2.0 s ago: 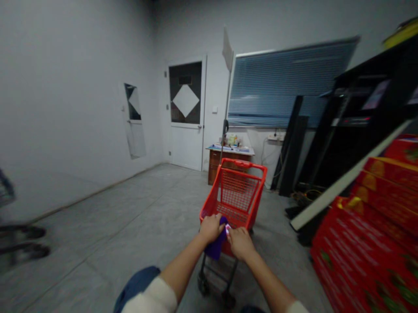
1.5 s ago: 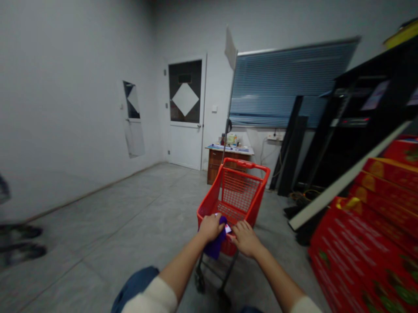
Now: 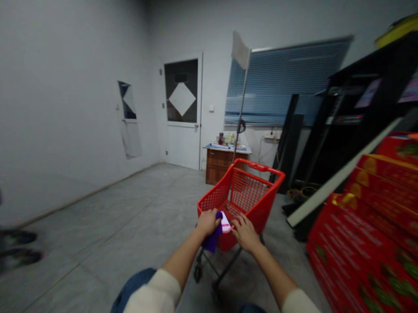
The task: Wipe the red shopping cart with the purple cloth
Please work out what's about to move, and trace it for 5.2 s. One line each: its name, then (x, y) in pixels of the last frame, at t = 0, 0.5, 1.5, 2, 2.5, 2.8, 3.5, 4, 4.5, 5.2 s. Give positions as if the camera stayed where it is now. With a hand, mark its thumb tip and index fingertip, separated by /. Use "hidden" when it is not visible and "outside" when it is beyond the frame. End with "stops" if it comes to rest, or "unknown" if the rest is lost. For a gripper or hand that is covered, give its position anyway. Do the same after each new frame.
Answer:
red shopping cart: (239, 206) (246, 210) (253, 217) (255, 216) (259, 218) (259, 219) (255, 216) (248, 212) (235, 212) (224, 209)
purple cloth: (212, 235) (215, 237) (210, 236) (211, 233) (215, 233) (228, 234) (215, 230) (212, 224) (208, 224) (214, 228)
left hand: (221, 221)/(219, 217) (225, 223)/(222, 218) (216, 218)/(214, 214) (216, 215)/(212, 212) (220, 215)/(215, 212) (231, 216)/(227, 212) (219, 214)/(216, 209) (217, 210)/(215, 207) stops
right hand: (233, 229)/(232, 223) (235, 232)/(235, 226) (235, 220)/(233, 221) (243, 220)/(242, 219) (245, 222)/(243, 222) (244, 222)/(242, 222) (243, 219)/(241, 219) (235, 217)/(234, 218) (222, 216)/(222, 216) (222, 216)/(224, 217)

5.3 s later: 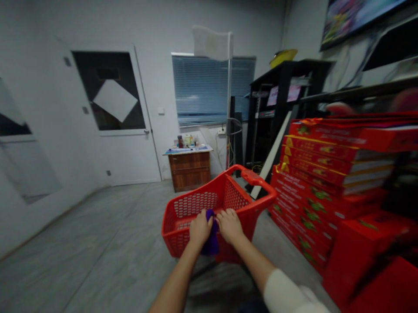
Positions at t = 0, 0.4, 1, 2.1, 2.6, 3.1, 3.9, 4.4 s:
purple cloth: (211, 236) (209, 235) (218, 231) (213, 232) (218, 229) (213, 227) (229, 220) (222, 217)
left hand: (209, 218)/(205, 215) (207, 217)/(203, 216) (217, 218)/(216, 209) (213, 214)/(209, 211) (219, 211)/(215, 208) (214, 209)/(210, 206) (225, 203)/(221, 200) (221, 202)/(218, 199)
right hand: (217, 219)/(217, 220) (221, 216)/(221, 216) (233, 213)/(229, 206) (240, 209)/(237, 202) (239, 208)/(236, 202) (241, 205)/(238, 200) (240, 204)/(239, 200) (242, 201)/(241, 199)

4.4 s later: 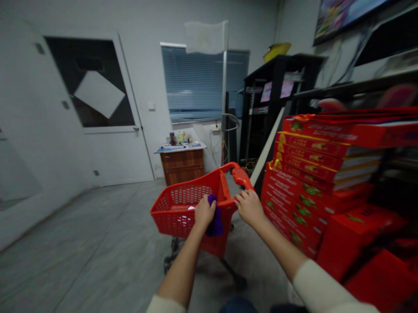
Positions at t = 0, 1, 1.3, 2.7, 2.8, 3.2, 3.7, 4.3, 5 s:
red shopping cart: (200, 208) (200, 206) (200, 205) (203, 202) (203, 200) (206, 199) (212, 198) (218, 198) (220, 200)
purple cloth: (214, 217) (215, 216) (217, 217) (214, 216) (206, 213) (214, 216) (207, 216) (205, 215) (204, 211)
left hand: (214, 201)/(210, 199) (217, 200)/(215, 195) (218, 200)/(216, 194) (215, 202)/(213, 195) (208, 200)/(207, 194) (215, 202)/(214, 194) (211, 203)/(211, 193) (209, 200)/(207, 192) (208, 196)/(204, 190)
right hand: (235, 201)/(234, 198) (234, 201)/(233, 193) (235, 201)/(232, 194) (228, 200)/(227, 189) (230, 197)/(228, 188) (230, 198)/(229, 189) (229, 196)/(228, 186) (230, 193)/(229, 187) (225, 195)/(223, 187)

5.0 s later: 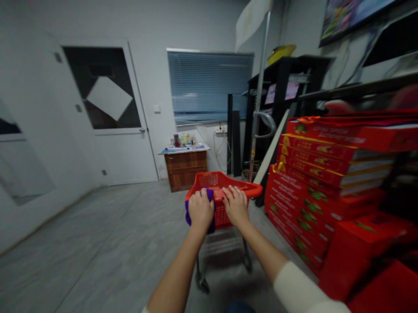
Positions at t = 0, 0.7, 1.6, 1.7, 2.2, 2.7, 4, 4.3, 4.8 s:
red shopping cart: (220, 202) (220, 203) (216, 203) (216, 203) (213, 203) (211, 203) hidden (217, 204) (217, 205)
purple cloth: (204, 212) (207, 215) (215, 209) (211, 209) (207, 207) (201, 205) (212, 216) (212, 216) (199, 218)
left hand: (209, 197)/(204, 191) (209, 197)/(206, 191) (218, 197)/(216, 188) (216, 196)/(213, 187) (212, 191)/(210, 186) (207, 191)/(205, 184) (217, 201)/(218, 191) (214, 201)/(215, 192) (203, 202)/(202, 194)
right hand: (225, 197)/(224, 189) (229, 196)/(227, 188) (233, 200)/(229, 192) (234, 201)/(230, 192) (236, 202)/(233, 191) (234, 205)/(231, 193) unknown

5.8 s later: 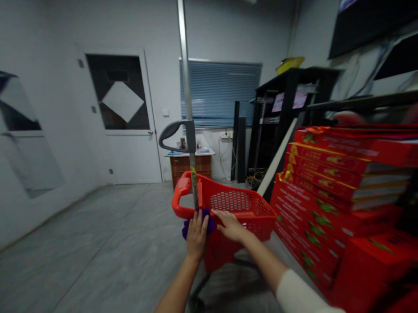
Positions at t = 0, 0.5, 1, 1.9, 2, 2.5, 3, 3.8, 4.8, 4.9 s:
red shopping cart: (225, 216) (225, 219) (222, 220) (218, 222) (216, 222) (214, 219) stops
purple cloth: (199, 224) (210, 230) (200, 227) (199, 230) (195, 227) (193, 225) (191, 221) (206, 230) (208, 232) (214, 235)
left hand: (202, 227)/(207, 215) (214, 214)/(212, 209) (209, 215)/(206, 210) (208, 216)/(206, 210) (205, 214)/(201, 207) (201, 212)/(198, 206) (200, 210)/(197, 206) (213, 218)/(209, 213) (217, 218)/(211, 215) (222, 221)/(217, 217)
right hand: (219, 226)/(213, 210) (226, 230)/(223, 217) (227, 227)/(223, 221) (226, 230)/(223, 221) (227, 231)/(224, 224) (227, 232)/(224, 225) (228, 231)/(223, 224) (229, 231)/(225, 226) (238, 233)/(233, 228) (237, 233)/(233, 228)

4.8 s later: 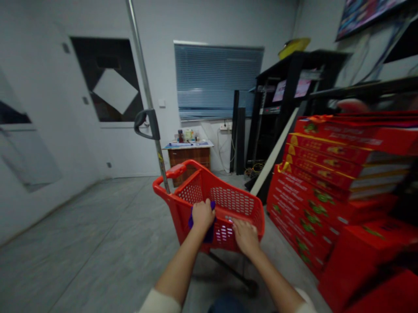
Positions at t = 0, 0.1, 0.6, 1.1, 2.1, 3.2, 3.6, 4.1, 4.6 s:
red shopping cart: (210, 210) (210, 209) (209, 208) (208, 207) (206, 205) (205, 204) (203, 204) (204, 201) (211, 201)
purple cloth: (206, 223) (212, 226) (211, 225) (210, 226) (210, 224) (212, 228) (211, 237) (207, 236) (205, 240)
left hand: (215, 209)/(209, 206) (220, 212)/(215, 209) (219, 211)/(214, 208) (217, 210)/(213, 207) (219, 211)/(216, 208) (220, 214)/(217, 209) (217, 224)/(216, 215) (213, 225)/(214, 214) (216, 230)/(216, 221)
right hand: (235, 223)/(231, 218) (234, 223)/(231, 218) (241, 225)/(236, 223) (237, 224)/(232, 224) (237, 227)/(232, 227) (237, 232)/(231, 224) (223, 234)/(223, 222) (225, 228)/(225, 225) (224, 234)/(227, 232)

